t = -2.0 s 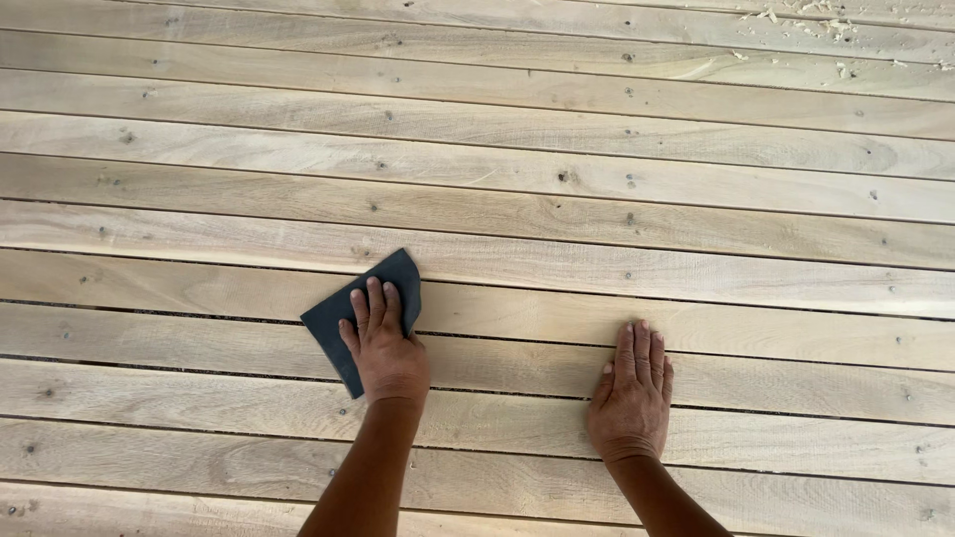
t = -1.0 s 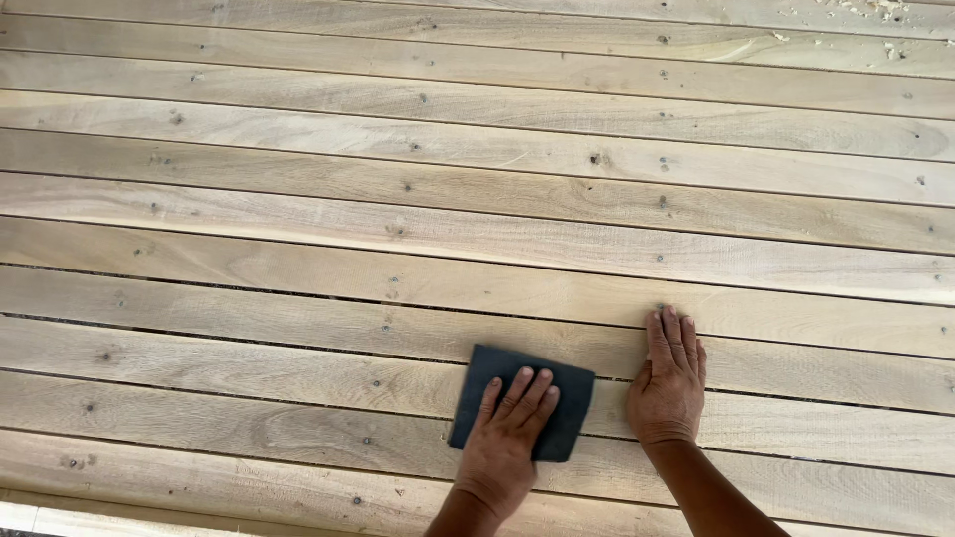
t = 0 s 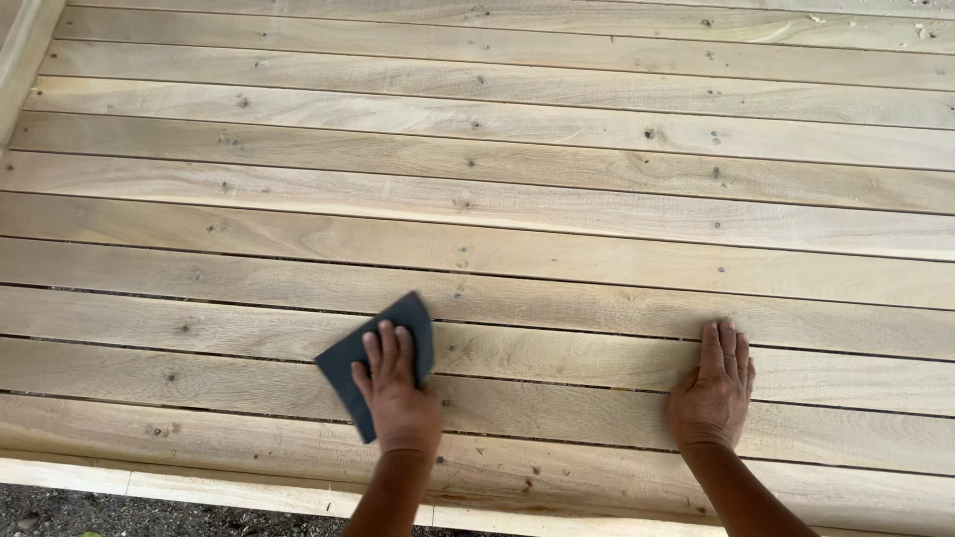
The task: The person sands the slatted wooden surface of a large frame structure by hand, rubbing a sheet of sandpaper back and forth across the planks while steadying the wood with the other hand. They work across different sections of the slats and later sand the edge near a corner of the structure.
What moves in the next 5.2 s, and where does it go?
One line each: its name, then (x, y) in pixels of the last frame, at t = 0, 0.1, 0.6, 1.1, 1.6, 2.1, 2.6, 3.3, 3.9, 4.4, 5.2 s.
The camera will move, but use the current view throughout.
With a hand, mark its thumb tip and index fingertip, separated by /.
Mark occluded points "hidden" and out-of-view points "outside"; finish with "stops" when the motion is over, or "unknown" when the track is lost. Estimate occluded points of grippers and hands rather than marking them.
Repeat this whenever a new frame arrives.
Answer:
dark gray sandpaper sheet: (376, 362) (500, 382) (474, 368) (396, 377) (518, 398) (640, 409) (549, 402) (641, 439) (570, 436) (513, 322) (579, 373)
left hand: (417, 374)/(397, 327) (514, 417)/(523, 356) (491, 400)/(497, 340) (420, 406)/(447, 352) (522, 453)/(563, 407) (649, 457)/(680, 413) (575, 442)/(591, 396) (657, 499)/(690, 464) (593, 493)/(616, 449) (530, 345)/(528, 328) (391, 387)/(350, 358)
right hand: (703, 360)/(710, 321) (691, 362)/(701, 323) (695, 379)/(695, 336) (696, 373)/(696, 333) (686, 368)/(677, 338) (723, 351)/(689, 330) (735, 361)/(693, 336) (725, 357)/(687, 336) (702, 356)/(673, 341) (677, 355)/(667, 329) (598, 419)/(541, 390)

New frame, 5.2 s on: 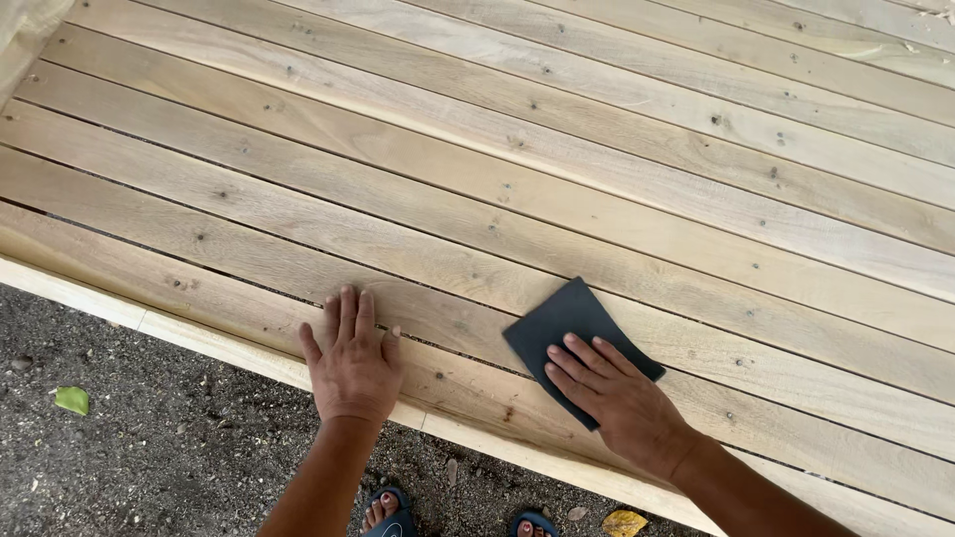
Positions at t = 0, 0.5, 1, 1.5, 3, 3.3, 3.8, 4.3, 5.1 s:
dark gray sandpaper sheet: (580, 351) (509, 308) (475, 284) (491, 289) (728, 419) (531, 352) (555, 349) (615, 367) (423, 290)
left hand: (395, 321)/(362, 284) (416, 321)/(377, 283) (424, 318)/(395, 282) (381, 303)/(344, 277) (418, 310)/(373, 295) (417, 310)/(374, 296) (417, 303)/(379, 286) (385, 283)/(340, 271) (380, 287)/(334, 271)
right hand: (588, 399)/(540, 358) (510, 366)/(466, 327) (458, 341)/(436, 299) (497, 344)/(462, 320) (749, 488)/(701, 466) (569, 407)/(515, 391) (591, 397)/(534, 387) (645, 440)/(577, 405) (441, 343)/(395, 332)

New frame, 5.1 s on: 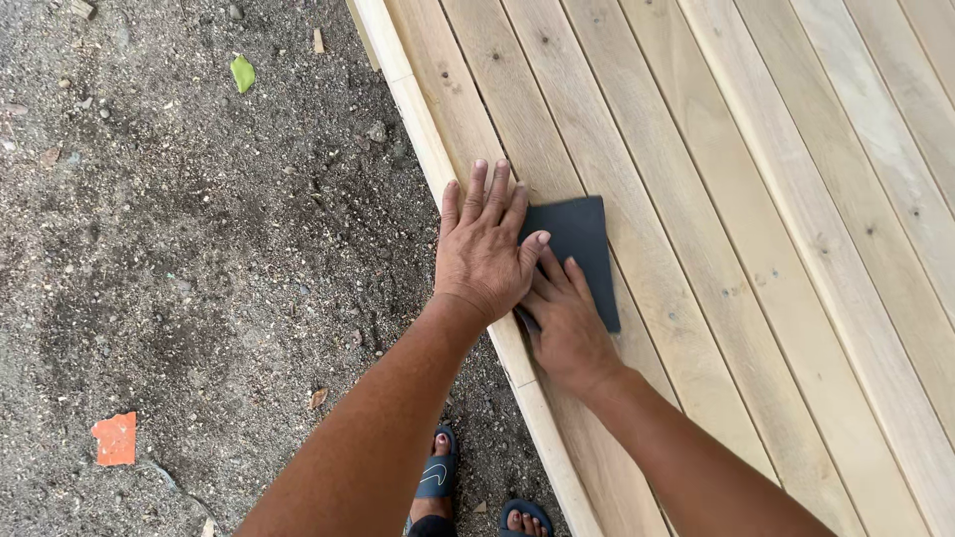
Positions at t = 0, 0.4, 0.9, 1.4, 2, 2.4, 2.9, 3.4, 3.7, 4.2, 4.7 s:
dark gray sandpaper sheet: (561, 267) (586, 332) (585, 328) (536, 224) (524, 212) (535, 242) (580, 360) (545, 288) (495, 148) (499, 153) (514, 173)
left hand: (543, 233)/(517, 183) (510, 147)/(488, 95) (504, 129)/(480, 80) (500, 136)/(476, 86) (486, 112)/(460, 60) (491, 104)/(457, 59) (482, 102)/(454, 59) (479, 110)/(453, 64) (473, 87)/(443, 37) (452, 32)/outside (453, 25)/outside
right hand: (529, 317)/(508, 274) (556, 392)/(533, 327) (539, 379)/(531, 321) (516, 289)/(489, 236) (508, 274)/(481, 226) (528, 299)/(489, 250) (546, 404)/(533, 368) (520, 343)/(495, 283) (473, 197)/(448, 157) (485, 207)/(451, 154) (493, 222)/(465, 159)

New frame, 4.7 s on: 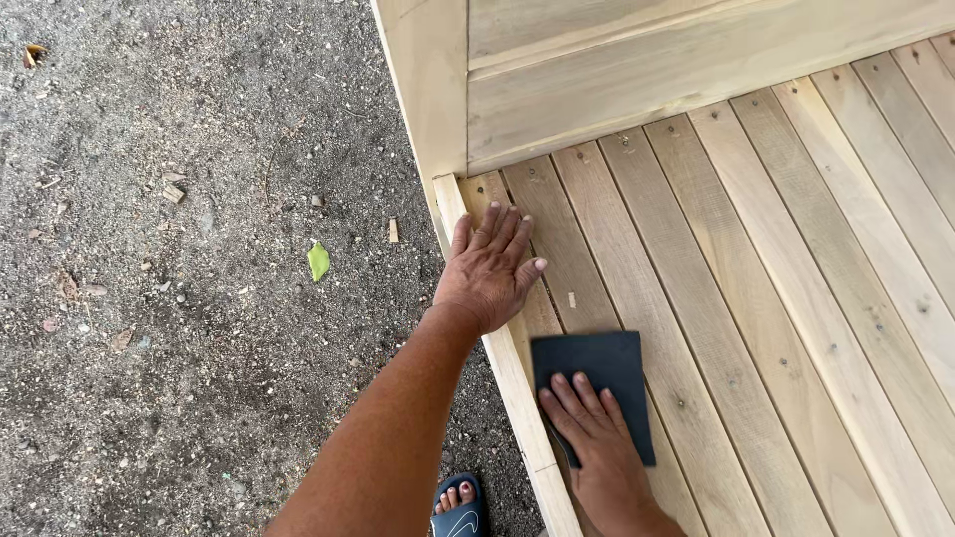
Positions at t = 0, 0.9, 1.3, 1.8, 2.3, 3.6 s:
dark gray sandpaper sheet: (592, 400) (552, 288) (540, 256) (544, 276) (554, 303) (554, 261)
left hand: (542, 261)/(525, 215) (553, 290)/(538, 248) (563, 271)/(545, 215) (561, 270)/(546, 235) (530, 244)/(513, 218) (549, 212)/(508, 189)
right hand: (567, 445)/(542, 382) (515, 331)/(513, 283) (516, 314)/(507, 275) (515, 323)/(513, 295) (512, 336)/(504, 304) (522, 296)/(503, 264)

